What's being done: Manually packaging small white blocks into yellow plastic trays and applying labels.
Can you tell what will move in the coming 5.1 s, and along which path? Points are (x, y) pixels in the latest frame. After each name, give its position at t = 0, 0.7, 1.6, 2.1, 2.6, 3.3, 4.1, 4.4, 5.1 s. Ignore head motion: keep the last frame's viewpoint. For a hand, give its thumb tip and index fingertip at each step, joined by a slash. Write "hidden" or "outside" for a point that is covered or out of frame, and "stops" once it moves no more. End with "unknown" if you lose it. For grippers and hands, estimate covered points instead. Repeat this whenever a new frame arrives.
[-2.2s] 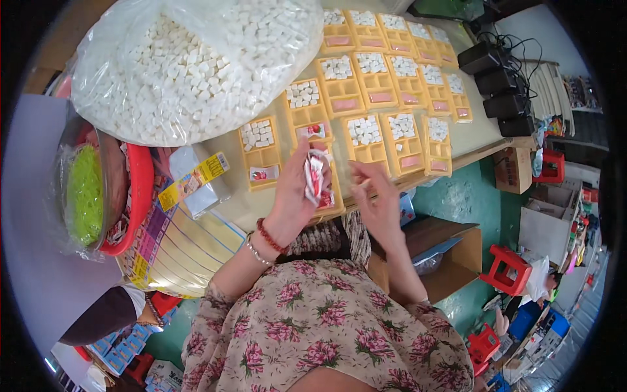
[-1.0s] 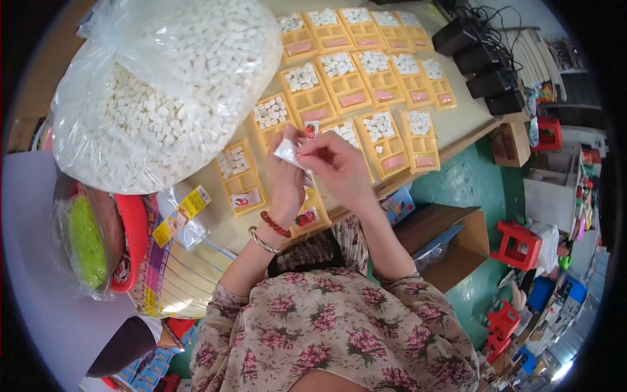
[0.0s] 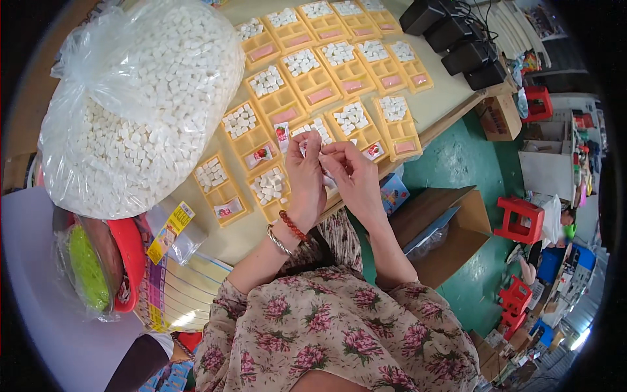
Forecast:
bunch of strawberry sachets: (317, 162) (321, 160) (287, 126) (304, 128) (274, 126) hidden hidden hidden hidden
left hand: (311, 133)/(315, 139) (305, 130)/(317, 134) (299, 124)/(282, 104) (304, 127)/(304, 113) (276, 117)/(285, 114) (334, 163)/(322, 122) (127, 251)/(122, 249) (122, 245)/(127, 254) (157, 203)/(175, 223)
right hand: (329, 158)/(331, 152) (413, 138)/(411, 134) (318, 93)/(324, 89) (334, 97)/(333, 93) (357, 81)/(364, 92) (395, 73)/(397, 75) (369, 107)/(369, 101) (332, 145)/(330, 138) (236, 201)/(226, 188)

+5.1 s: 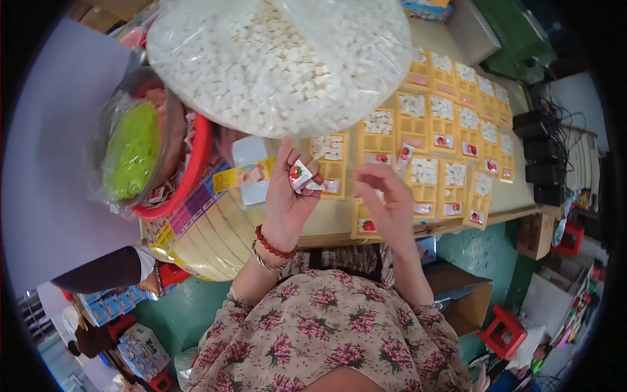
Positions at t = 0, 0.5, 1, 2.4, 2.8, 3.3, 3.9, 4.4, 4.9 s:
bunch of strawberry sachets: (305, 177) (350, 161) (385, 148) hidden hidden hidden hidden hidden hidden
bunch of strawberry sachets: hidden hidden hidden hidden hidden hidden hidden (379, 165) (410, 177)
strawberry sachet: hidden (409, 145) (409, 84) (418, 80) stops
strawberry sachet: hidden hidden hidden (453, 120) (469, 101) stops
left hand: (279, 138)/(285, 166) (343, 137)/(353, 161) (391, 157)/(394, 134) (407, 139)/(414, 129) (187, 168)/(189, 157) (196, 162)/(186, 157) (167, 168)/(166, 173) (359, 134)/(369, 155) (417, 156)/(409, 168)
right hand: (362, 185)/(361, 169) (414, 155)/(419, 157) (415, 84)/(417, 81) (455, 123)/(453, 121) (476, 98)/(476, 96) (437, 157)/(436, 150) (395, 183)/(393, 175) (374, 194)/(378, 174) (423, 176)/(419, 187)

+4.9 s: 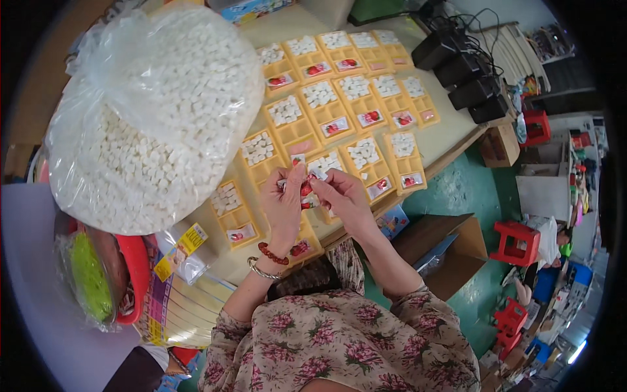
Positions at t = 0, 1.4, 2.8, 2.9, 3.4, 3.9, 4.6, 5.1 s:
bunch of strawberry sachets: (306, 188) (297, 165) (178, 279) (164, 294) (134, 308) hidden hidden hidden
strawberry sachet: (298, 167) (298, 167) (298, 167) (298, 167) (296, 169) (299, 184) (297, 183) (280, 196)
left hand: (300, 166)/(301, 181) (299, 155)/(310, 144) (159, 278)/(180, 259) (145, 293)/(164, 270) (131, 297)/(131, 292) (128, 291)/(122, 288) (138, 310)/(131, 296) (172, 313)/(164, 303)
right hand: (320, 179)/(323, 191) (386, 56)/(394, 57) (415, 68)/(411, 63) (417, 66)/(414, 61) (300, 168)/(299, 148) (314, 172)/(318, 159) (308, 178)/(311, 169) (319, 141)/(308, 139)

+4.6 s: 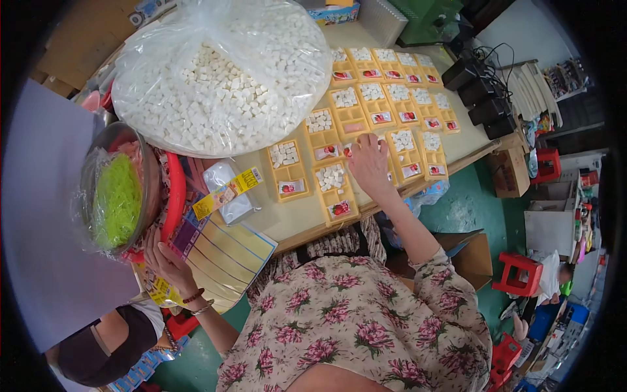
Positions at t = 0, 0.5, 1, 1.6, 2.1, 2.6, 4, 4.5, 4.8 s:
yellow tray of white blocks: (335, 192) (335, 192) (335, 192) (335, 192) (335, 192) (335, 192) (319, 194) (322, 189) (322, 186)
yellow label strip: (226, 193) (226, 193) (226, 193) (226, 197) (299, 223) (331, 198) (325, 199) stops
strawberry sachet: (349, 151) (339, 150) (327, 149) stops
left hand: (160, 244)/(156, 230) (199, 251)/(195, 239) (209, 221)/(190, 212) (214, 201)/(207, 204) (281, 228)/(271, 223) (317, 203)/(306, 197) (312, 201)/(311, 193) (317, 201)/(314, 192) (316, 195)/(313, 181)
right hand: (352, 157)/(355, 150) (366, 126)/(358, 123) (347, 134)/(344, 125) (242, 188)/(252, 178) (318, 218)/(327, 207) (345, 196)/(354, 183) (331, 201)/(337, 182) (332, 198)/(338, 186) (330, 197)/(331, 187)

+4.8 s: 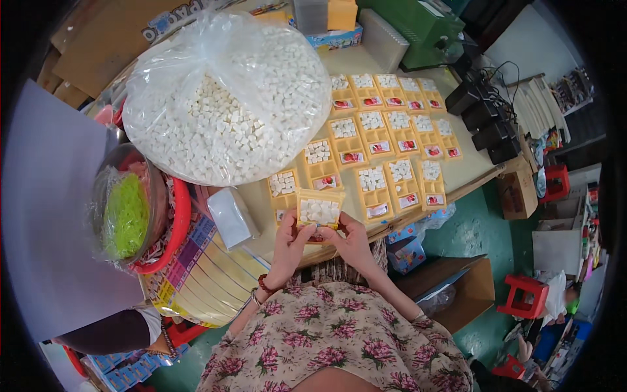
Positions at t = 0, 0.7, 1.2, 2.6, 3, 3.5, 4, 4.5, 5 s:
yellow tray of white blocks: (318, 217) (371, 69) (362, 74) hidden hidden hidden hidden hidden hidden
yellow label strip: (317, 228) (374, 68) hidden hidden hidden hidden hidden hidden hidden
yellow label strip: hidden hidden hidden (196, 318) (180, 326) (155, 315) (154, 311) (142, 252) (196, 316)
yellow sticker backing sheet: (214, 282) (214, 282) (214, 282) (214, 282) (209, 298) (192, 295) (191, 292) (214, 290) (209, 290)
left hand: (311, 226)/(310, 212) (320, 226)/(322, 212) (306, 230)/(306, 218) (192, 320)/(192, 320) (199, 338)/(198, 335) (191, 332)/(185, 333) (193, 330)/(186, 330) (200, 337)/(201, 335) (183, 299)/(206, 285)
right hand: (326, 228)/(327, 217) (387, 66)/(384, 67) (362, 57)/(360, 55) (214, 294)/(211, 291) (190, 322)/(184, 320) (186, 327)/(175, 326) (192, 325)/(174, 326) (147, 233)/(142, 231) (223, 320)/(212, 324)

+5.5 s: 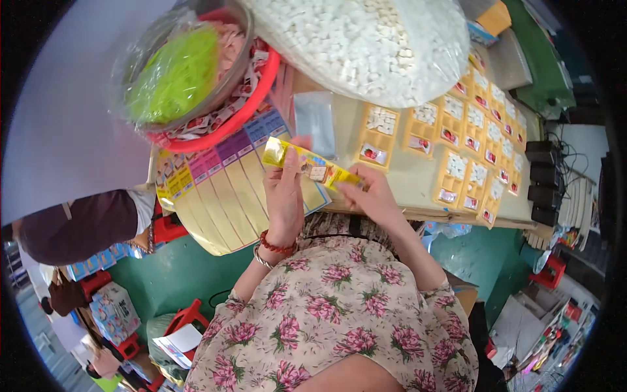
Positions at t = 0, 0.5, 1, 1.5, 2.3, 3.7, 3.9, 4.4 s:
yellow tray of white blocks: (377, 136) (377, 136) (377, 136) (377, 136) (401, 166) (382, 172) (366, 156) (395, 165)
yellow label strip: (313, 167) (313, 129) (358, 175) (374, 140) (393, 176) (379, 184) (373, 166) (387, 179)
left hand: (291, 152)/(300, 140) (293, 122)/(289, 122) (340, 170)/(333, 165) (360, 135)/(354, 129) (390, 169)/(374, 132) (376, 176)/(372, 159) (364, 163)/(362, 156) (391, 170)/(391, 159)
right hand: (340, 188)/(340, 178) (332, 132)/(349, 123) (382, 172)/(385, 167) (389, 140)/(398, 145) (416, 184)/(414, 177) (389, 188)/(391, 180) (408, 180)/(426, 168) (394, 185)/(395, 174)

